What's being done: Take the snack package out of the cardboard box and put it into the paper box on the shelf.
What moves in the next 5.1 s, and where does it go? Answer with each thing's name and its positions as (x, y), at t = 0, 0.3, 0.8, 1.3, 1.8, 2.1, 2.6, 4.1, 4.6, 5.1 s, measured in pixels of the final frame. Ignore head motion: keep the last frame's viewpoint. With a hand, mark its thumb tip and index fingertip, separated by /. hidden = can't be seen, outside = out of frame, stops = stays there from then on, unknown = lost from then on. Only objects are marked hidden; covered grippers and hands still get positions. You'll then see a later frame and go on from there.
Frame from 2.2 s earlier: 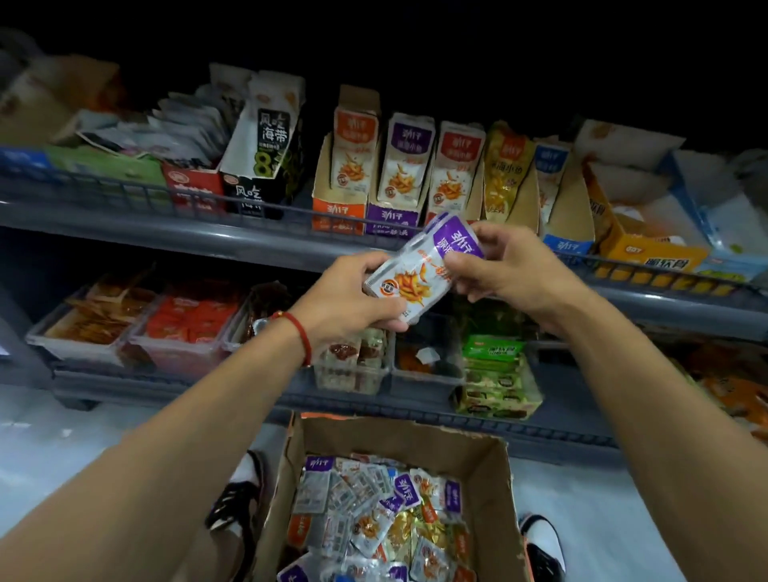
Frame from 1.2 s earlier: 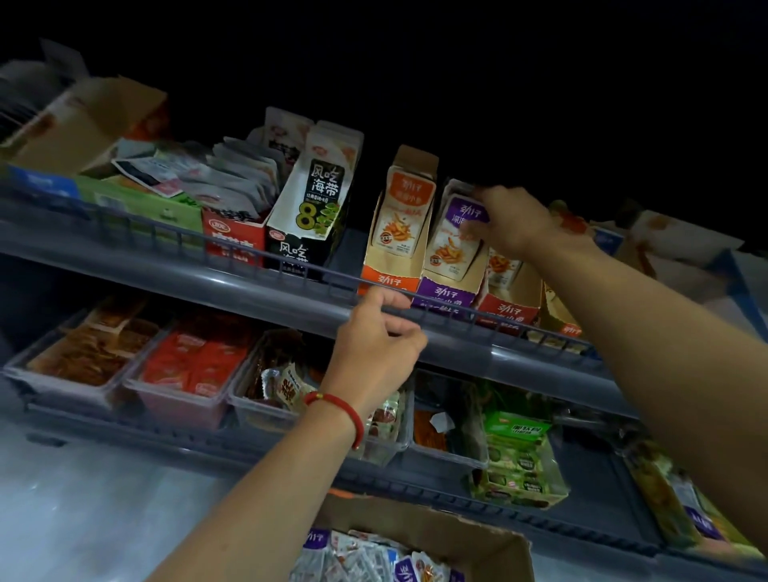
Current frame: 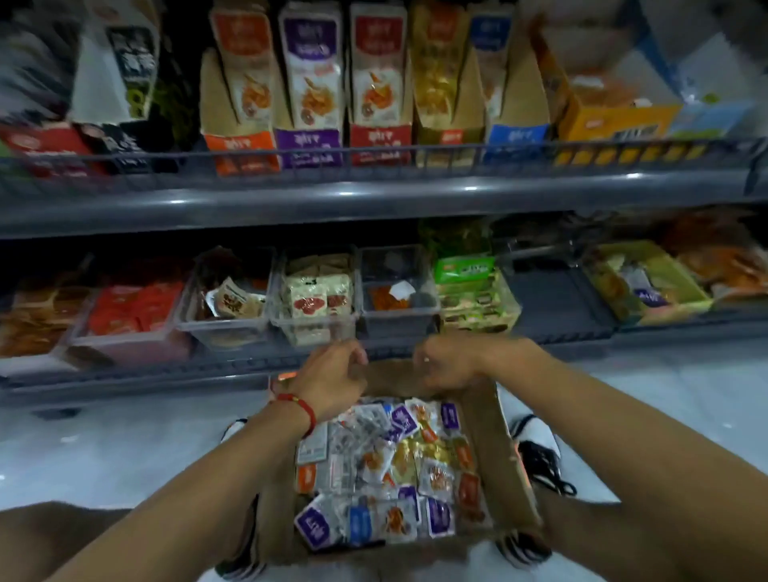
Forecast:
blue-topped snack packet: (382, 521) (382, 521) (392, 518) (390, 463) (353, 401) (324, 358) (326, 259) (225, 201) (246, 196) (440, 45)
purple-topped snack packet: hidden hidden hidden hidden (433, 368) (452, 331) (378, 286) (330, 84) (321, 82) (312, 86)
left hand: (359, 374)/(368, 366) (349, 484)/(358, 472) (360, 520)/(371, 511) (404, 494)/(382, 454) (343, 425)/(341, 389) (313, 369)/(314, 324) (358, 253)/(369, 238) (233, 178)/(227, 151) (262, 183)/(236, 149) (335, 185)/(317, 158)
right hand: (420, 377)/(420, 370) (438, 487)/(437, 467) (409, 500)/(403, 481) (405, 449)/(405, 443) (453, 364)/(447, 360) (466, 310)/(460, 304) (377, 245)/(385, 242) (312, 38)/outside (297, 22)/outside (467, 7)/outside

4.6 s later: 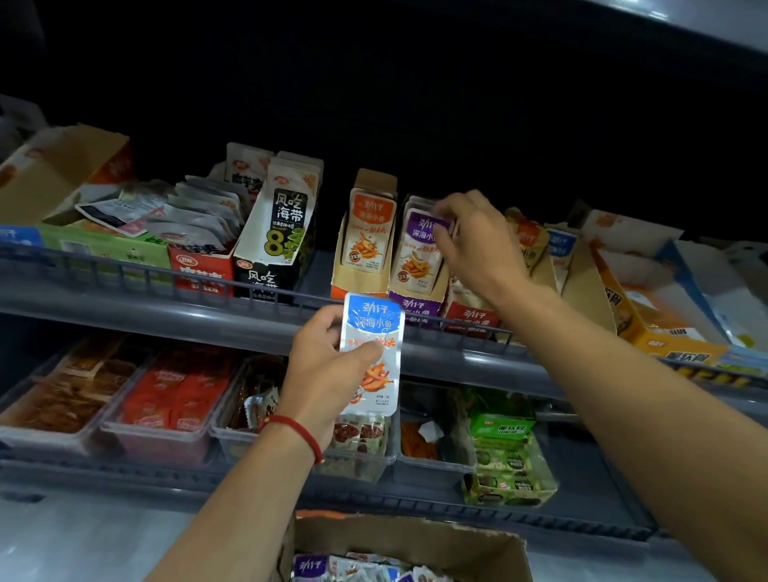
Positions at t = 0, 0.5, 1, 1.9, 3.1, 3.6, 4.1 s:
blue-topped snack packet: (370, 355) (553, 277) (586, 250) (558, 267) hidden hidden hidden
left hand: (384, 346)/(373, 316) (449, 363)/(437, 336) (440, 355)/(437, 327) (434, 355)/(437, 326) outside outside outside
right hand: (434, 227)/(434, 208) (583, 262)/(577, 252) (606, 229)/(605, 221) (573, 259)/(577, 230) outside outside outside

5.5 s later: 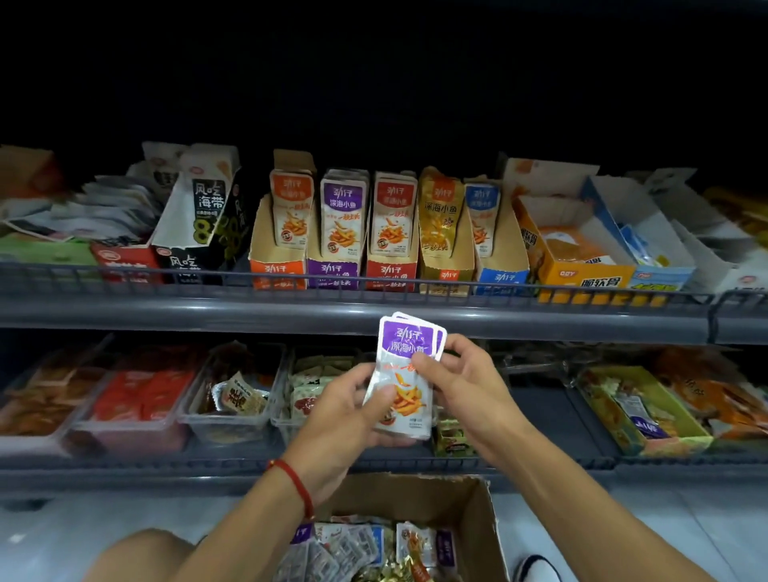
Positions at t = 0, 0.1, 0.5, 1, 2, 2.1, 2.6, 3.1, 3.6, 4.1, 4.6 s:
purple-topped snack packets: (406, 377) (404, 370) (382, 328) (348, 248) (345, 232) stops
left hand: (395, 385)/(403, 373) (388, 378)/(397, 368) (358, 334)/(368, 329) (318, 271)/(310, 250) (316, 285)/(313, 233) (321, 284)/(321, 237) (325, 286)/(328, 243) (329, 288)/(331, 244) (329, 304)/(335, 255) (327, 311)/(335, 261) (327, 308)/(335, 263)
right hand: (412, 357)/(418, 346) (410, 354)/(419, 343) (394, 326)/(405, 295) (345, 239)/(348, 213) (343, 220)/(332, 183) (340, 221)/(331, 189) (346, 209)/(343, 180) (362, 197)/(356, 172) (389, 273)/(400, 262) (441, 259)/(450, 244) (446, 277)/(463, 265)

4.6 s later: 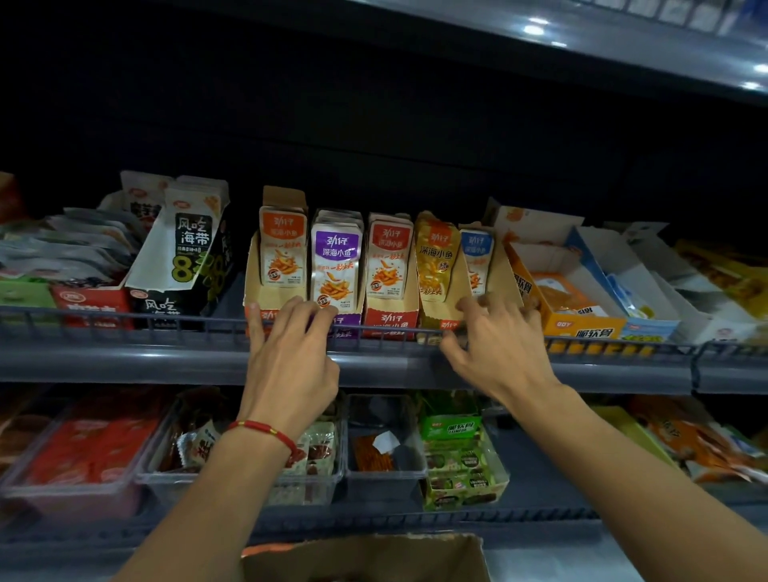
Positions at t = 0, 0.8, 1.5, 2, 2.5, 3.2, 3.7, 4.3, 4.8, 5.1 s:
purple-topped snack packet: hidden hidden hidden hidden outside (320, 431) (206, 357) (201, 344) (212, 348) (240, 342)
orange-topped snack packet: hidden hidden hidden hidden outside (362, 429) (297, 222) (284, 254) (279, 249) (281, 248)
left hand: (321, 359)/(331, 309) (325, 389)/(340, 348) outside outside outside (337, 436)/(331, 405) (216, 347)/(209, 326) (211, 331)/(202, 313) (218, 342)/(212, 318) (246, 344)/(231, 312)
right hand: (447, 328)/(462, 313) (399, 398)/(396, 387) outside outside outside (380, 443)/(387, 417) (302, 200)/(308, 192) (280, 230)/(285, 209) (288, 214)/(285, 197) (237, 279)/(241, 265)

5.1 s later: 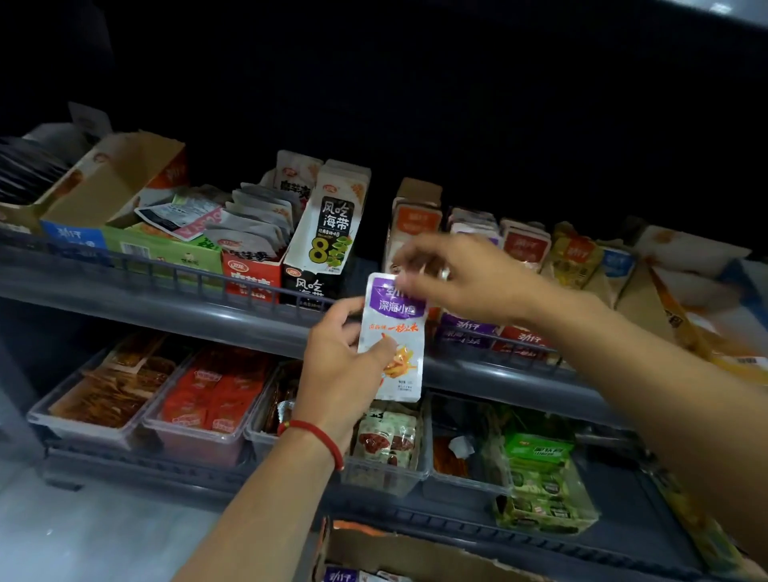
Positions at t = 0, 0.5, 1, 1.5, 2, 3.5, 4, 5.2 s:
purple-topped snack packet: (394, 337) (505, 248) (468, 278) stops
orange-topped snack packets: hidden hidden hidden hidden hidden outside outside (468, 378)
left hand: (395, 339)/(386, 305) (402, 352)/(393, 314) (396, 350)/(390, 315) (401, 352)/(398, 321) (434, 434)/(448, 420) outside outside (472, 429)/(474, 351)
right hand: (398, 275)/(396, 259) (516, 233)/(519, 214) (476, 266)/(478, 238) (479, 267)/(484, 218) (507, 413)/(506, 404) outside outside (489, 373)/(491, 323)

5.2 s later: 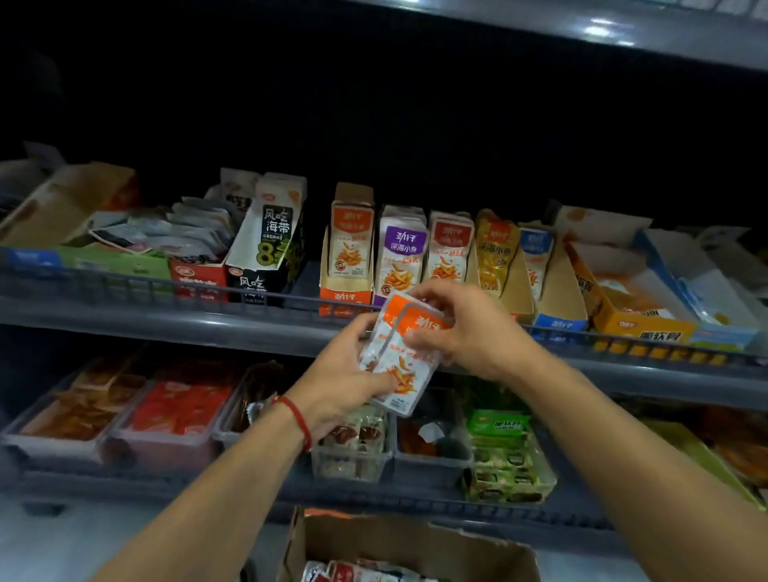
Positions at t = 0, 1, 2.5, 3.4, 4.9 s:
orange-topped snack packets: (403, 352) (368, 195) (350, 243) (373, 276) (373, 276)
left hand: (397, 390)/(397, 322) (344, 328)/(345, 290) (358, 342)/(349, 289) outside outside/(432, 581)
right hand: (404, 337)/(406, 295) (369, 188)/(378, 149) (368, 210)/(363, 198) outside outside

